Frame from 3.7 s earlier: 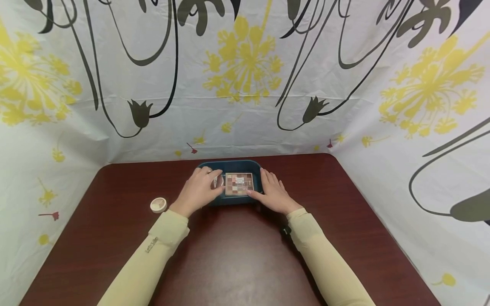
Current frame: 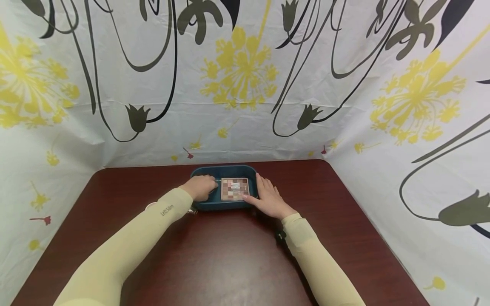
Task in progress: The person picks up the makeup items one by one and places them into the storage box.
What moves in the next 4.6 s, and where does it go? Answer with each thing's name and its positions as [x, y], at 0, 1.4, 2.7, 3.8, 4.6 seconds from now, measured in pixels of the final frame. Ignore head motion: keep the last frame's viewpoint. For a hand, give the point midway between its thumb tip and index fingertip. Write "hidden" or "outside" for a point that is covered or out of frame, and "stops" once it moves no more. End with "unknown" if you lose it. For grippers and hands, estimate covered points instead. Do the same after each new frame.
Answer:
left hand: [219, 191] [220, 186] [203, 181] [194, 202] [198, 212]

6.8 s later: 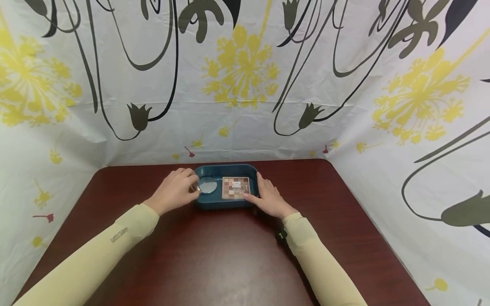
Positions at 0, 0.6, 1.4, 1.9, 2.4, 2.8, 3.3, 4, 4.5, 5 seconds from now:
small clear makeup bottle: [194, 186] [208, 184] [217, 184] [220, 184] stops
left hand: [202, 191] [216, 190] [227, 185] stops

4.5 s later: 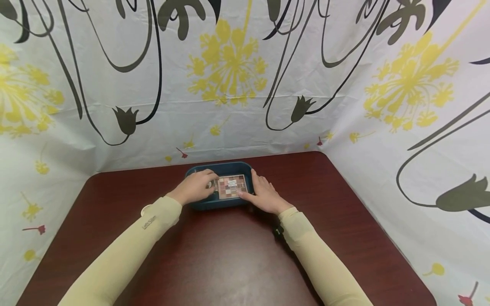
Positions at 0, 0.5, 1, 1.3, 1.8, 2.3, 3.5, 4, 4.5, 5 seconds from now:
small round white jar: [148, 211] [148, 211] [148, 211] [148, 211] [148, 211] hidden [153, 211] [153, 212] [153, 209] [156, 200]
left hand: [222, 185] [221, 185] [217, 186] [214, 188] [202, 190] [183, 196] [165, 209] [162, 211] [162, 208] [166, 198]

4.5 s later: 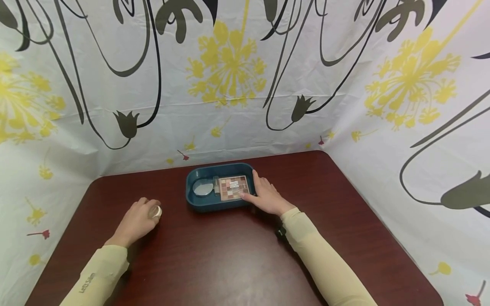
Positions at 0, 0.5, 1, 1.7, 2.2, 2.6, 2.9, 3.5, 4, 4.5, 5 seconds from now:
small round white jar: [155, 212] [157, 202] [166, 196] [177, 188] [188, 184] [196, 185] [200, 186] [207, 191] [208, 193] [209, 194] [210, 197]
left hand: [164, 211] [167, 201] [176, 194] [188, 185] [198, 183] [206, 184] [211, 186] [217, 191] [219, 194] stops

